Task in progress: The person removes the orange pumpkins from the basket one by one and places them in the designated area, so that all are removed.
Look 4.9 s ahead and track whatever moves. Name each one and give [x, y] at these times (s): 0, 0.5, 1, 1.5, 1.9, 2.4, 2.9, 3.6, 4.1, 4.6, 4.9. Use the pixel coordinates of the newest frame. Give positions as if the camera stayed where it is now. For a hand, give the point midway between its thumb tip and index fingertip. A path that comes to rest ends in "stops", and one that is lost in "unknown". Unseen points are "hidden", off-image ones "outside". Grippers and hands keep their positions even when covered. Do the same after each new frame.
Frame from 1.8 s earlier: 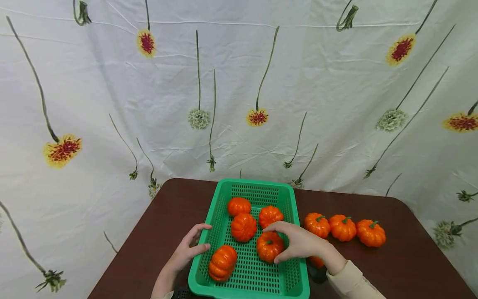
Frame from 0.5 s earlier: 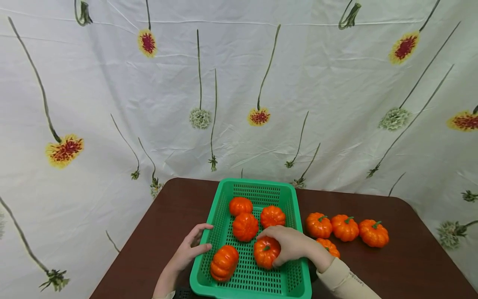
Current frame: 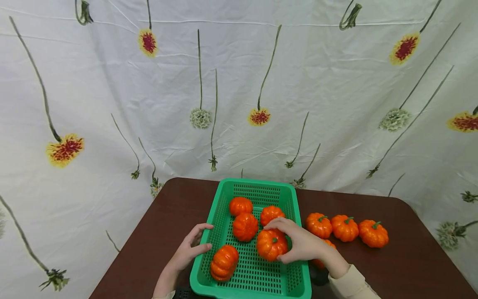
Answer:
orange toy pumpkin: [272, 245] [295, 237] [324, 238] [350, 246] [357, 252] [355, 255] stops
right hand: [261, 243] [284, 234] [315, 232] [341, 239] [347, 245] [345, 248] [350, 242] [310, 212] [256, 211] [226, 222] [219, 232]

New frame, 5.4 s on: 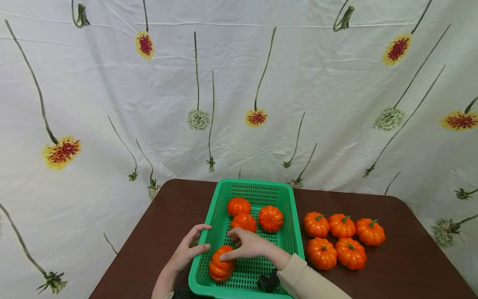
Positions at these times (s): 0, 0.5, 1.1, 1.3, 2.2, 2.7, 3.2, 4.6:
orange toy pumpkin: [222, 264] [222, 267] [229, 264] [232, 254] [293, 222] [335, 223] [369, 235] [382, 258]
right hand: [216, 244] [215, 257] [222, 254] [227, 244] [287, 219] [330, 223] [362, 235] [374, 257]

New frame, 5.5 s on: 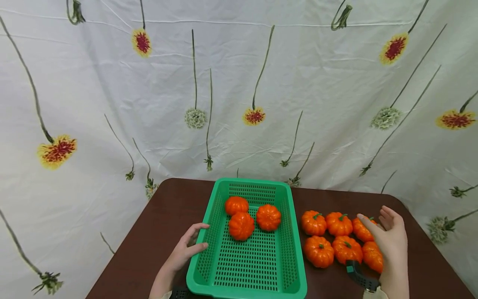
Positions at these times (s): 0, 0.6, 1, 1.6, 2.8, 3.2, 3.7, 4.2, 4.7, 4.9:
orange toy pumpkin: [241, 226] [241, 226] [241, 226] [241, 226] [244, 225] [242, 221] [260, 211] [290, 211] [318, 229] [324, 243]
right hand: [362, 209] [298, 180] [257, 180] [230, 202] [231, 218] [232, 212] [253, 201] [287, 204] [315, 224] [321, 236]

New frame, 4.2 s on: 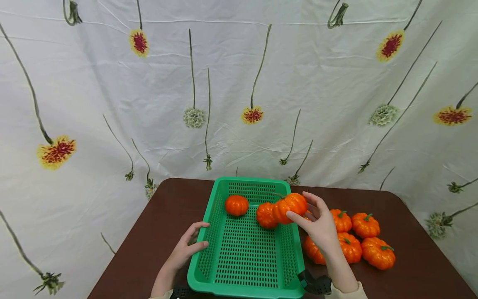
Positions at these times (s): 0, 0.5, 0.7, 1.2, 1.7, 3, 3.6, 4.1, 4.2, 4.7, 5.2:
orange toy pumpkin: [290, 208] [318, 226] [324, 240] [332, 262] [327, 280] stops
right hand: [286, 202] [314, 221] [320, 233] [325, 263] [321, 279] [308, 207] [267, 196] [254, 201] [255, 202] [253, 208] [252, 215]

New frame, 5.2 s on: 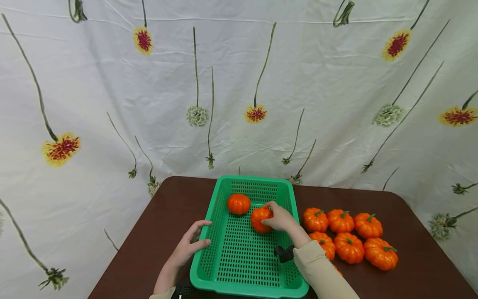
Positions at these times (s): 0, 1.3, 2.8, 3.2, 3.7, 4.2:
orange toy pumpkin: [262, 219] [317, 219] [365, 277] [364, 282] stops
right hand: [254, 214] [310, 218] [362, 280] [360, 284] [356, 280] [336, 230]

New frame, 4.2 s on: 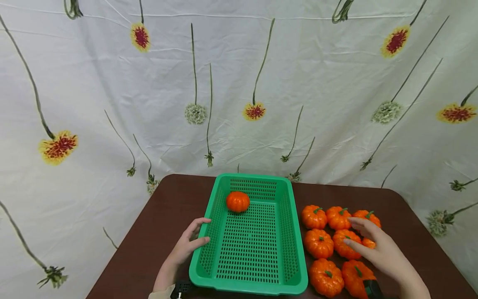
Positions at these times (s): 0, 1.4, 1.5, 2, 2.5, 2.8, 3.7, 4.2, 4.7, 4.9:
orange toy pumpkin: [238, 202] [238, 202] [238, 202] [238, 202] [236, 204] [233, 207] [233, 208] [233, 205] [239, 198] [245, 193]
right hand: [334, 227] [241, 184] [239, 186] [232, 196] [228, 205] [229, 206] [228, 209] [228, 204] [235, 196] [241, 192]

